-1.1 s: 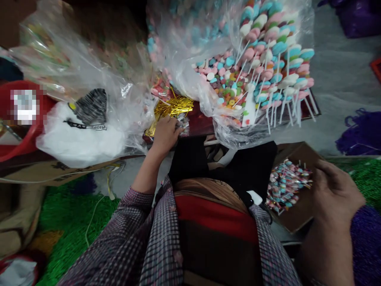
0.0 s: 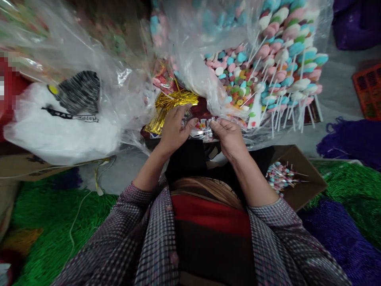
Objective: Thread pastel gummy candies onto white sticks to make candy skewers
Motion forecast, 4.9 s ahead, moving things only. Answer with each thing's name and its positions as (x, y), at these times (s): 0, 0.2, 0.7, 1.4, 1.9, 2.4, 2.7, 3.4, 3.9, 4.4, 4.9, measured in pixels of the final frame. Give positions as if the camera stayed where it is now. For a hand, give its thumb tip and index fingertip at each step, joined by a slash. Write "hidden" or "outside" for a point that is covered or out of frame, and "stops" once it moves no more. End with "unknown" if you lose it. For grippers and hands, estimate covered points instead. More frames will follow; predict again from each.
clear printed candy wrapper: (202, 127) (202, 126) (186, 121) (211, 125) (217, 124) (211, 144) (229, 123) (224, 133) (227, 130) (232, 123) (230, 122)
left hand: (197, 118)/(193, 109) (200, 119)/(197, 125) (175, 99)/(178, 103) (207, 122)/(199, 129) (209, 118)/(197, 132) (210, 106)/(215, 103) (221, 141)/(219, 110) (224, 137)/(222, 131) (218, 126)/(210, 135) (222, 115)/(210, 129) (220, 109)/(209, 124)
right hand: (208, 119)/(210, 129) (210, 118)/(212, 127) (200, 116)/(196, 109) (223, 113)/(223, 127) (240, 111)/(229, 127) (218, 125)/(219, 126) (233, 117)/(230, 117) (238, 117)/(236, 117) (244, 119)/(247, 142) (252, 120)/(245, 132) (256, 111)/(249, 136)

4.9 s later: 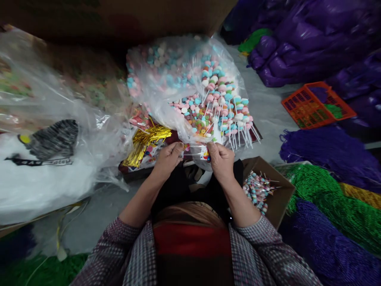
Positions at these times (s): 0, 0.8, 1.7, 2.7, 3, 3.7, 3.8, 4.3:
clear printed candy wrapper: (195, 150) (171, 142) (173, 141) (184, 152) (189, 153) (186, 141) stops
pastel candy skewer: hidden (217, 89) (212, 139) (210, 155) (204, 156) (191, 147) (190, 145) (188, 146)
left hand: (184, 142)/(181, 153) (159, 134)/(159, 145) (161, 127)/(163, 148) (177, 138)/(170, 147) (180, 142)/(174, 150) (188, 127)/(191, 133) (192, 129)/(195, 137) (188, 129)/(188, 129)
right hand: (209, 142)/(212, 159) (221, 101)/(221, 103) (234, 157)/(232, 160) (239, 158)/(236, 161) (235, 163)/(233, 171) (207, 169)/(204, 171) (205, 168)/(202, 171) (202, 169)/(198, 169)

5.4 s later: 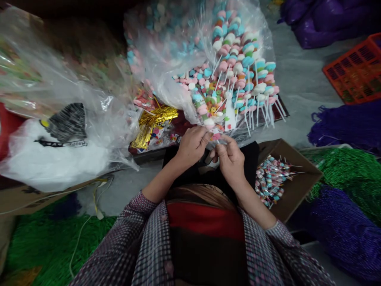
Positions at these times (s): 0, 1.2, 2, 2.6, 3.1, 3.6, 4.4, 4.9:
clear printed candy wrapper: (204, 112) (196, 114) (215, 119) (117, 104) (125, 105) (128, 107) (151, 106) (158, 104)
pastel candy skewer: (204, 114) (197, 117) (215, 119) (118, 105) (127, 107) (129, 108) (152, 107) (158, 106)
left hand: (214, 133)/(212, 136) (215, 141)/(212, 153) (200, 138)/(204, 150) (129, 118)/(139, 128) (135, 119)/(143, 128) (136, 118)/(143, 127) (155, 117)/(158, 127) (156, 114)/(163, 128)
right hand: (217, 144)/(214, 137) (233, 138)/(226, 135) (195, 130)/(199, 122) (167, 116)/(167, 118) (167, 109)/(168, 114) (170, 115)/(166, 117) (162, 119)/(164, 123) (164, 123)/(168, 127)

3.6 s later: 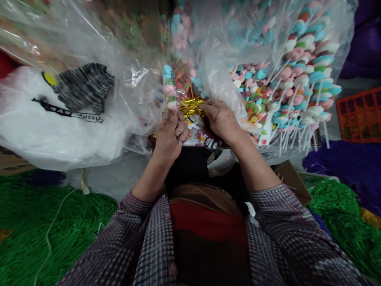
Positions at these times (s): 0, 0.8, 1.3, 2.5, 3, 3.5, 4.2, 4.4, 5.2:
clear printed candy wrapper: (170, 87) (195, 94) (206, 95) (236, 101) (249, 107) (251, 109) (269, 134) (233, 127) (263, 181)
pastel candy skewer: (170, 90) (194, 96) (205, 97) (235, 103) (247, 109) (250, 110) (267, 135) (233, 129) (263, 181)
gold twist tie: hidden (201, 115) (207, 115) (220, 121) (231, 127) (234, 127) (277, 122) (238, 153) hidden
left hand: (173, 104)/(181, 118) (194, 109)/(193, 122) (198, 106)/(199, 124) (219, 119)/(215, 128) unknown
right hand: (203, 110)/(196, 109) (204, 115)/(203, 119) (205, 120)/(206, 125) (224, 120)/(221, 128) (237, 126)/(230, 131) (239, 129)/(232, 134) (288, 127)/(267, 127) (250, 150)/(237, 151) (276, 172)/(268, 172)

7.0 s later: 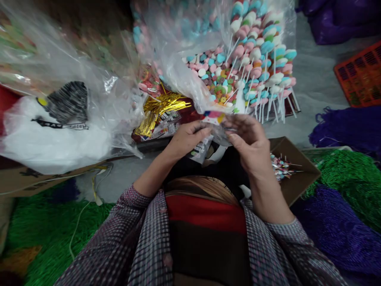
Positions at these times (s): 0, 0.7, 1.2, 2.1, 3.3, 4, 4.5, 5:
clear printed candy wrapper: (209, 133) (218, 137) (208, 122) (181, 103) (196, 116) (200, 119) (204, 127) (202, 103)
pastel candy skewer: hidden hidden hidden hidden (228, 126) (229, 131) (220, 134) (215, 124)
left hand: (214, 128)/(214, 131) (216, 133)/(207, 140) (204, 119)/(199, 127) (169, 99)/(175, 112) (184, 97)/(181, 116) (190, 105)/(183, 117) (196, 115)/(193, 123) (180, 92)/(200, 81)
right hand: (220, 139)/(224, 125) (226, 132)/(227, 134) (219, 105)/(227, 129) unknown

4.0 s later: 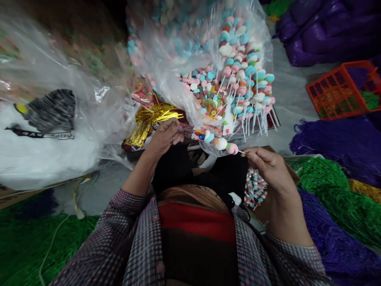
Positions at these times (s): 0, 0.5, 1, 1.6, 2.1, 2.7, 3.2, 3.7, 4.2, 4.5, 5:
clear printed candy wrapper: (192, 132) (196, 140) (194, 121) (194, 121) (206, 118) (209, 122) (217, 131) (200, 132) (198, 134) (202, 134) (203, 125)
pastel candy skewer: (219, 143) (211, 145) (206, 136) (201, 133) (211, 134) (216, 148) (222, 147) (214, 145) (207, 146) (207, 147) (203, 131)
left hand: (183, 118)/(176, 129) (188, 128)/(185, 135) (173, 114)/(192, 99) (204, 125)/(203, 121) (232, 144)/(225, 136) (229, 114)/(224, 134) (225, 151)/(217, 118) (177, 102)/(200, 115) (205, 112)/(208, 106) (206, 116)/(217, 118) (227, 134)/(224, 121)
right hand: (245, 153)/(241, 156) (236, 154)/(234, 157) (224, 155)/(217, 156) (211, 158)/(203, 159) (221, 157)/(212, 158) (227, 169)/(215, 169) (222, 170)/(218, 170) (231, 168)/(223, 163) (222, 168)/(215, 167) (220, 167)/(211, 172) (214, 167)/(208, 166)

